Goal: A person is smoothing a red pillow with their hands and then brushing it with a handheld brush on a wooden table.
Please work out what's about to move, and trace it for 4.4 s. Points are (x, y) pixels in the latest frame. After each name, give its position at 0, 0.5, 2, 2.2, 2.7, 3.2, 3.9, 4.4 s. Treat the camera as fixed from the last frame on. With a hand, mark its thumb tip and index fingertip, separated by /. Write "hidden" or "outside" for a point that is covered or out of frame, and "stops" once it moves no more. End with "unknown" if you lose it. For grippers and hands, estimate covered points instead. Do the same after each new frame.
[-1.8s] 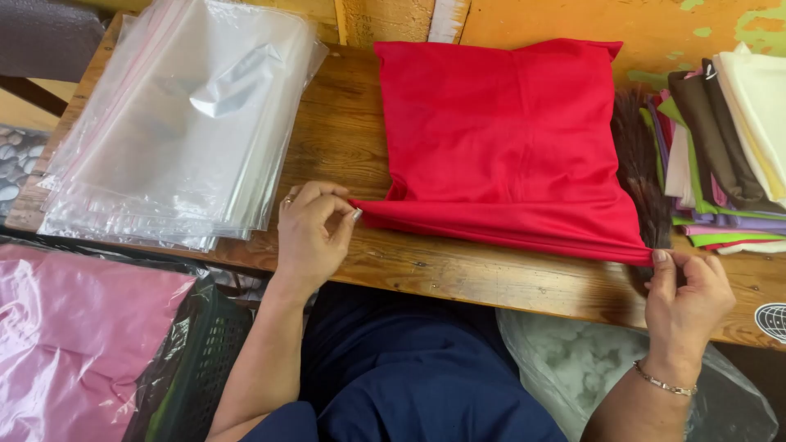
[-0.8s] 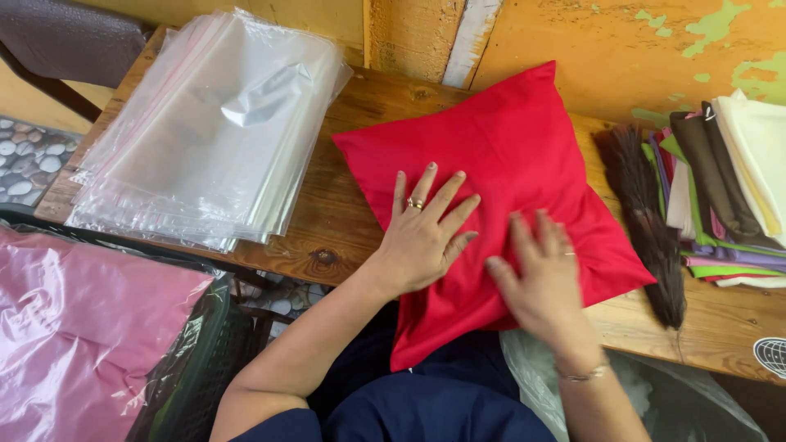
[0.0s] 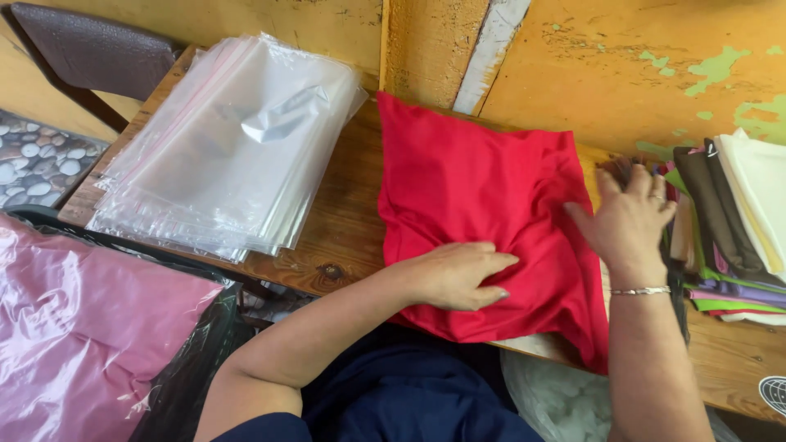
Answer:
red pillow: (489, 227) (472, 221) (496, 204) (491, 210) (488, 219) (491, 212) (478, 234) (481, 238)
left hand: (505, 294)/(517, 260) (461, 199)/(457, 179) (465, 176)/(447, 178) (455, 170)/(442, 172) (473, 183)/(455, 138) (468, 200)/(463, 183) (457, 206)/(459, 163) (459, 206)/(437, 198)
right hand: (566, 207)/(600, 173) (467, 224)/(477, 192) (519, 184)/(554, 166) (509, 234)/(536, 192) (604, 167)/(615, 145) (527, 181)/(546, 156) (505, 217)/(496, 206) (555, 236)/(563, 228)

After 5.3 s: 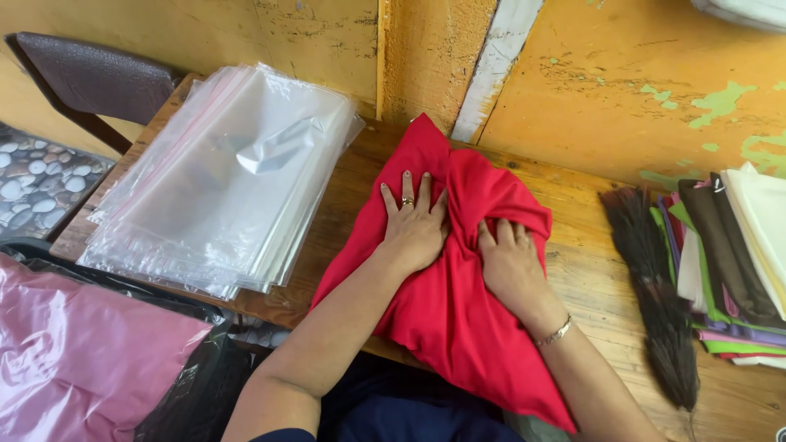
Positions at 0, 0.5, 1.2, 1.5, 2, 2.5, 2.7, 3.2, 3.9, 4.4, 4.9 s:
red pillow: (457, 264) (462, 256) (451, 245) (470, 275) (471, 300) (479, 304) (479, 309) (494, 289) (504, 301) (467, 296) (471, 293)
left hand: (449, 222)/(446, 189) (449, 228)/(444, 196) (461, 258)/(453, 193) (457, 287)/(439, 277) (472, 246)/(476, 208) (464, 242)/(454, 229) (457, 236)/(441, 232) (433, 219)/(416, 222) (467, 247)/(435, 242) (465, 249)/(457, 226) (466, 247)/(467, 224)
right hand: (486, 250)/(481, 224) (493, 233)/(504, 209) (490, 315)/(517, 256) (582, 266)/(569, 244) (511, 264)/(499, 244) (529, 251)/(543, 244) (496, 308)/(524, 240) (598, 234)/(624, 195) (586, 261)/(618, 228) (464, 242)/(473, 212) (470, 241)/(484, 201)

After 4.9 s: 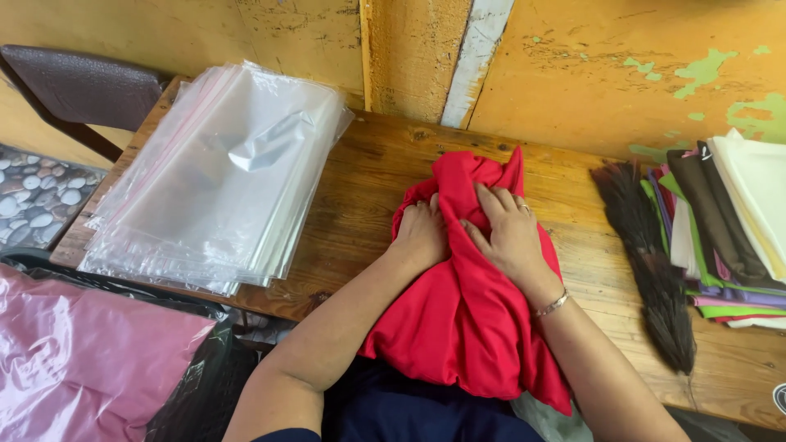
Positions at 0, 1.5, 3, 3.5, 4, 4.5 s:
red pillow: (469, 276) (482, 279) (479, 250) (480, 247) stops
left hand: (461, 231)/(461, 208) (462, 242)/(462, 199) (470, 246)/(458, 201) (476, 255)/(467, 213) (478, 250)/(458, 225) (476, 247)/(455, 226)
right hand: (465, 226)/(477, 185) (509, 207)/(500, 191) (482, 323)/(498, 277) (487, 278)/(498, 237) (503, 256)/(510, 247) (488, 239)/(488, 222)

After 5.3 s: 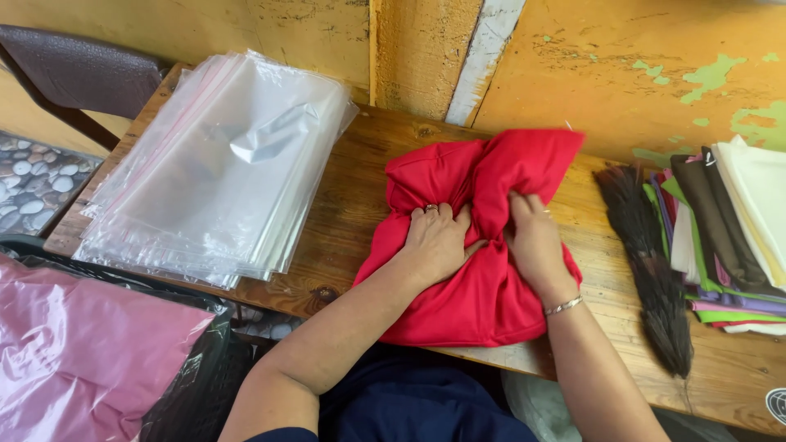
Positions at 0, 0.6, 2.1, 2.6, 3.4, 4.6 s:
red pillow: (476, 239) (473, 254) (488, 242) (486, 241) (466, 254) (471, 254)
left hand: (482, 244)/(464, 211) (455, 235)/(447, 175) (467, 219)/(476, 214) (464, 215)/(467, 216) (466, 211)/(453, 187) (462, 208)/(454, 198)
right hand: (506, 230)/(510, 200) (484, 299)/(504, 250) (515, 184)/(531, 173) (504, 192)/(523, 174) (466, 220)/(476, 180) (490, 211)/(499, 188)

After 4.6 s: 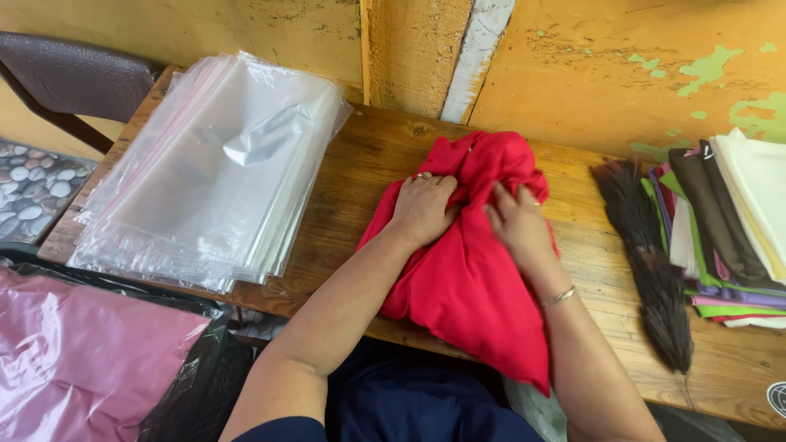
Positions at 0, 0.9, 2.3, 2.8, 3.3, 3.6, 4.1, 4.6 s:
red pillow: (469, 252) (477, 231) (477, 229) (486, 225) (487, 220) (488, 225) (492, 226) (496, 259)
left hand: (459, 206)/(451, 196) (463, 192)/(460, 174) (486, 229)/(481, 192) (466, 223)/(473, 184) (463, 212)/(473, 179) (464, 216)/(474, 183) (461, 295)/(462, 238) (431, 284)/(415, 266)
right hand: (487, 208)/(496, 184) (528, 220)/(526, 210) (524, 203)/(523, 188) (464, 228)/(476, 196) (500, 213)/(519, 182) (502, 247)/(508, 206) (519, 314)/(526, 261) (545, 334)/(552, 310)

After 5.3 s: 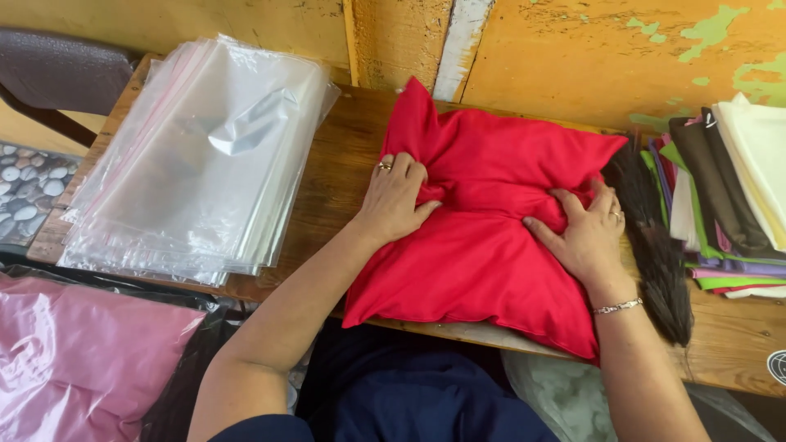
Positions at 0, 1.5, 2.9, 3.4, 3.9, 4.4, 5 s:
red pillow: (489, 219) (473, 243) (473, 231) (477, 228) (476, 233) stops
left hand: (435, 205)/(420, 183) (468, 209)/(473, 171) (461, 176)/(441, 143) (489, 188)/(488, 148) (486, 198)/(485, 152) (485, 193)/(481, 154) (480, 261)/(474, 215)
right hand: (527, 221)/(553, 193) (498, 211)/(507, 189) (526, 192)/(535, 176) (511, 182)/(529, 147) (505, 186)/(504, 178) (499, 196)/(502, 181) (459, 291)/(470, 241)

